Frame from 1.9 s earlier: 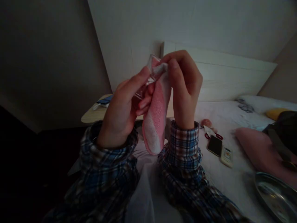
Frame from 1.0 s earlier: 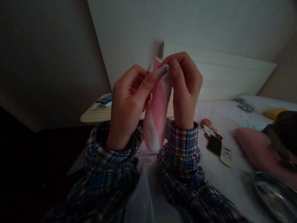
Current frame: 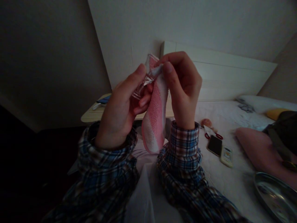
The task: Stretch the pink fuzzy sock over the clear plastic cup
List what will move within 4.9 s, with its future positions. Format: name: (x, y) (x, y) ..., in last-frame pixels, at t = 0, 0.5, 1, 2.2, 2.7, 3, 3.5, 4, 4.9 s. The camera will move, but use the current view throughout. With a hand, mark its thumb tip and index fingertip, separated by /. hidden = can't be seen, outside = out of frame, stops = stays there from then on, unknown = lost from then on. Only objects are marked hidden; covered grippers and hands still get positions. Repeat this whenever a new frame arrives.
small clear stemmed cup: (147, 77) (147, 70) (148, 68) (151, 67) (149, 66) (148, 65) stops
left hand: (146, 66)/(152, 91) (155, 76)/(155, 80) (146, 80)/(150, 93) (155, 74)/(157, 88) (145, 77)/(151, 93) (150, 75)/(151, 93) (154, 75)/(152, 87) (154, 79)/(154, 83) (151, 73)/(151, 83)
right hand: (165, 65)/(158, 69) (165, 62)/(157, 69) (166, 64)/(158, 70) (170, 61)/(161, 69) (165, 59)/(158, 66) (167, 60)/(158, 67) (169, 60)/(161, 65) (170, 60)/(163, 63) (169, 62)/(159, 61)

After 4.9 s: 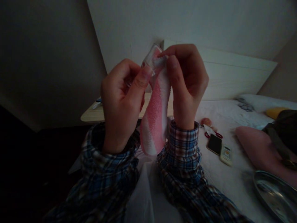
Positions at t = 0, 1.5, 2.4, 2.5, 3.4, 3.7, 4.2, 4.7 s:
pink and white striped fuzzy cloth: (156, 104) (157, 104) (157, 108) (156, 109) (157, 112) (157, 112) (160, 113) (160, 115)
small clear stemmed cup: (149, 63) (153, 63) (151, 63) (151, 64) (153, 64) (149, 72) (156, 67) (154, 67)
left hand: (153, 72)/(153, 83) (159, 74)/(155, 78) (155, 71)/(155, 77) (158, 74)/(157, 85) (156, 72)/(156, 79) (144, 60)/(151, 90) (156, 79)/(157, 73) (149, 73)/(149, 89)
right hand: (172, 60)/(162, 59) (169, 65)/(169, 63) (171, 65)/(168, 67) (171, 66)/(170, 66) (176, 64)/(172, 65) (170, 68)/(170, 67) (179, 63)/(175, 66) (175, 68)/(172, 69)

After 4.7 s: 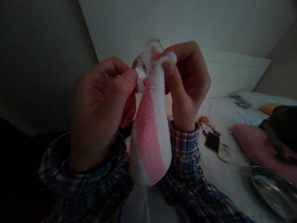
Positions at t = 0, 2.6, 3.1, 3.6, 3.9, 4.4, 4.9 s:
pink and white striped fuzzy cloth: (151, 120) (147, 123) (140, 128) (142, 130) (144, 128) (156, 133) (174, 133)
small clear stemmed cup: (142, 66) hidden (125, 77) (122, 79) (124, 80) (137, 82) (155, 85)
right hand: (166, 67)/(163, 68) (153, 83)/(147, 77) (150, 85)/(145, 83) (150, 89)/(146, 85) (150, 85)/(148, 80) (164, 75)/(160, 75) (180, 68)/(175, 66)

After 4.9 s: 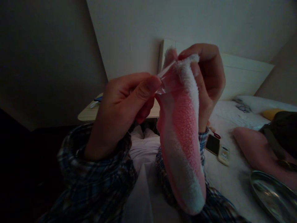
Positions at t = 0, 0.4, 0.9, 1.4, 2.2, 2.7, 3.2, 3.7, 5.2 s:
pink and white striped fuzzy cloth: (180, 129) (165, 108) (151, 101) (157, 104) (163, 100) (161, 106) (153, 99) (155, 99) (154, 104)
small clear stemmed cup: (163, 81) (155, 72) (144, 67) (148, 58) (146, 65) (144, 61) (147, 61) (150, 61) (148, 58)
left hand: (159, 78)/(154, 107) (151, 68)/(150, 99) (129, 48)/(139, 97) (153, 65)/(143, 98) (153, 77)/(148, 91) (154, 69)/(148, 90) unknown
right hand: (189, 65)/(184, 63) (186, 61)/(177, 60) (160, 77)/(168, 57) (169, 71)/(167, 59) (182, 57)/(165, 64) (187, 54)/(165, 63) (163, 70)/(165, 62) (169, 64)/(172, 63) (169, 62)/(171, 62)

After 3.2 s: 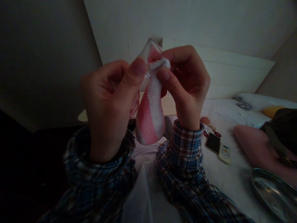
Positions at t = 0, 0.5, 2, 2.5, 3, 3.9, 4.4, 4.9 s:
pink and white striped fuzzy cloth: (151, 101) (154, 101) (152, 105) (158, 103) (155, 107) (152, 108) (157, 110) (157, 109)
small clear stemmed cup: (144, 64) (147, 64) (145, 61) (153, 63) (145, 65) (144, 66) (153, 64) (152, 65)
right hand: (160, 72)/(162, 65) (167, 66)/(168, 65) (166, 64)/(168, 64) (169, 70)/(173, 66) (166, 69)/(172, 66) (168, 67)/(171, 63) (172, 68)/(177, 64) (171, 67)/(176, 63)

